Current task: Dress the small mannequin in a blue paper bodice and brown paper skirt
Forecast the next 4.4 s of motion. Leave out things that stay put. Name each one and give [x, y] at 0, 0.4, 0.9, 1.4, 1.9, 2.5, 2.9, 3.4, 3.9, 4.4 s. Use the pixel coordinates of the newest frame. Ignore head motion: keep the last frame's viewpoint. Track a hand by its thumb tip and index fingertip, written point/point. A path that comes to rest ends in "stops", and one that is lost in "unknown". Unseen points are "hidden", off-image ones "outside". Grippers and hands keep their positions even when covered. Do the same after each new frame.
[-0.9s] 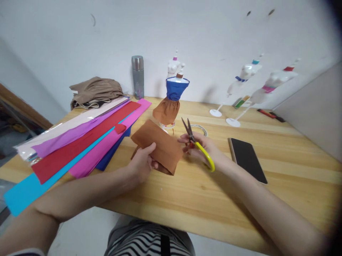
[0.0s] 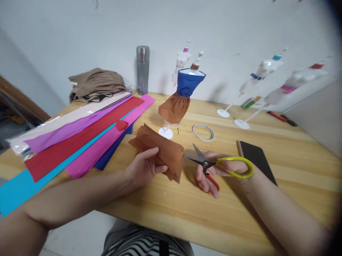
large brown paper sheet: [159, 150] [161, 151] [161, 149] [160, 147] [162, 151] [161, 149] [160, 148] [158, 143] stops
scissors with red and yellow handles: [209, 166] [204, 165] [201, 160] [199, 159] [199, 165] [196, 163] [196, 160] [198, 155] stops
left hand: [161, 150]/[164, 146] [162, 151]/[167, 151] [162, 149]/[171, 149] [162, 147]/[172, 149] [165, 150]/[181, 153] [162, 148]/[176, 148] [162, 147]/[174, 147] [161, 145]/[166, 146] [161, 145]/[161, 148] [161, 146]/[162, 154]
right hand: [223, 162]/[198, 180] [215, 162]/[192, 179] [214, 156]/[189, 172] [212, 154]/[190, 172] [213, 163]/[187, 178] [210, 162]/[184, 174] [210, 161]/[185, 171] [209, 151]/[190, 166] [207, 149]/[190, 166] [207, 151]/[193, 168]

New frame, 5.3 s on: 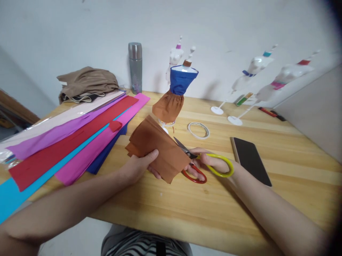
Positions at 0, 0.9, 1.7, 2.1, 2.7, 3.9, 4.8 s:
large brown paper sheet: [158, 148] [159, 149] [160, 153] [159, 152] [160, 152] hidden [155, 165]
scissors with red and yellow handles: hidden [194, 156] [195, 158] [194, 159] [194, 157] [198, 164] [193, 171]
left hand: [162, 151]/[163, 157] [164, 150]/[160, 156] [165, 153]/[161, 162] stops

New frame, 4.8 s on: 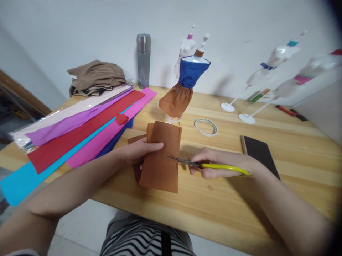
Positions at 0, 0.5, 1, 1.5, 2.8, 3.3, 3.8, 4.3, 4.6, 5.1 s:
large brown paper sheet: [160, 157] [159, 159] [160, 157] [161, 158] [170, 158] [176, 150] [176, 151] [176, 151] [176, 150] [177, 154]
scissors with red and yellow handles: [198, 165] [197, 166] [198, 164] [198, 165] [200, 163] [209, 158] [209, 158] [207, 158] [207, 158] [205, 161]
left hand: [167, 145]/[166, 151] [167, 146]/[169, 151] [167, 146]/[170, 146] [168, 146]/[171, 147] [176, 145]/[180, 146] [185, 139]/[188, 141] [185, 139]/[187, 141] [185, 140]/[187, 140] [185, 141]/[185, 141] [189, 145]/[187, 148]
right hand: [202, 179]/[200, 177] [201, 184]/[198, 178] [204, 182]/[199, 174] [204, 181]/[198, 175] [206, 179]/[198, 174] [219, 172]/[205, 169] [217, 174]/[211, 171] [212, 176]/[209, 169] [212, 173]/[205, 169] [212, 176]/[206, 174]

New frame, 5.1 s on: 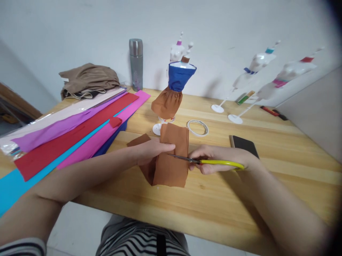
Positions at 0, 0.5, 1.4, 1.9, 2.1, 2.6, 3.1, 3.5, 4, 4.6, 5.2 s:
large brown paper sheet: [169, 156] [170, 158] [171, 158] [171, 160] [170, 161] [170, 160] [171, 160] [166, 161] stops
left hand: [180, 147]/[179, 149] [179, 147]/[179, 149] [180, 150]/[181, 151] [181, 151]/[183, 153] [182, 151]/[184, 153] [180, 148]/[182, 152] [180, 144]/[185, 156] [174, 133]/[170, 160] [176, 150]/[158, 151] [171, 153]/[164, 156] [176, 157]/[170, 157]
right hand: [202, 175]/[197, 173] [202, 177]/[203, 173] [200, 177]/[205, 171] [199, 179]/[204, 172] [197, 179]/[202, 174] [200, 179]/[200, 173] [200, 176]/[198, 173] [202, 169]/[197, 171] [199, 167]/[195, 169] [194, 167]/[191, 167] [190, 167]/[186, 166]

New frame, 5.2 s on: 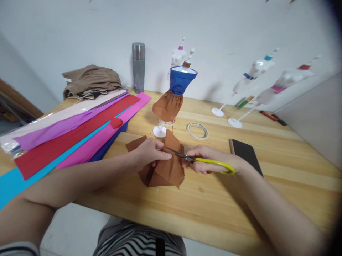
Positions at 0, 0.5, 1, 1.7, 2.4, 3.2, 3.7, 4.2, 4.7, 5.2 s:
large brown paper sheet: [164, 164] [164, 164] [163, 164] [163, 165] [163, 168] [154, 165] [147, 163] [108, 137] [79, 119] [79, 119]
scissors with red and yellow handles: [191, 159] [190, 159] [189, 158] [190, 161] [189, 163] [196, 151] [199, 147] [178, 169] [178, 167] [178, 166]
small brown paper square: hidden hidden hidden hidden hidden hidden hidden hidden [159, 148] [192, 143]
left hand: [176, 159]/[170, 159] [175, 159]/[170, 159] [175, 159]/[169, 159] [170, 160]/[165, 162] [171, 165]/[167, 165] unknown
right hand: [190, 169]/[186, 169] [188, 168]/[188, 170] [191, 171]/[191, 170] [192, 170]/[189, 172] [191, 178]/[189, 174] [194, 158]/[186, 160] [200, 151]/[188, 156] [180, 176]/[175, 164] [179, 172]/[175, 163] [192, 174]/[182, 167]

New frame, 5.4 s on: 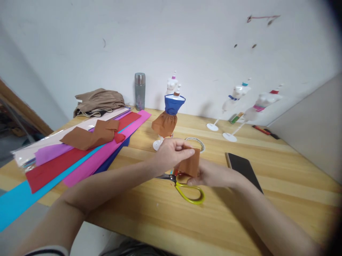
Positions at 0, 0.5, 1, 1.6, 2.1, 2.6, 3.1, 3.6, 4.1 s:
small brown paper square: [189, 162] [187, 156] [187, 152] [200, 144] [212, 122] [195, 142] [186, 135] [185, 136] [188, 139]
left hand: [195, 152]/[194, 153] [184, 146]/[182, 153] [170, 138]/[164, 136] [169, 138]/[169, 140] [169, 145]/[170, 142] [150, 124]/[152, 119] [169, 104]/[169, 110] [177, 135]/[171, 137] [162, 119]/[155, 122]

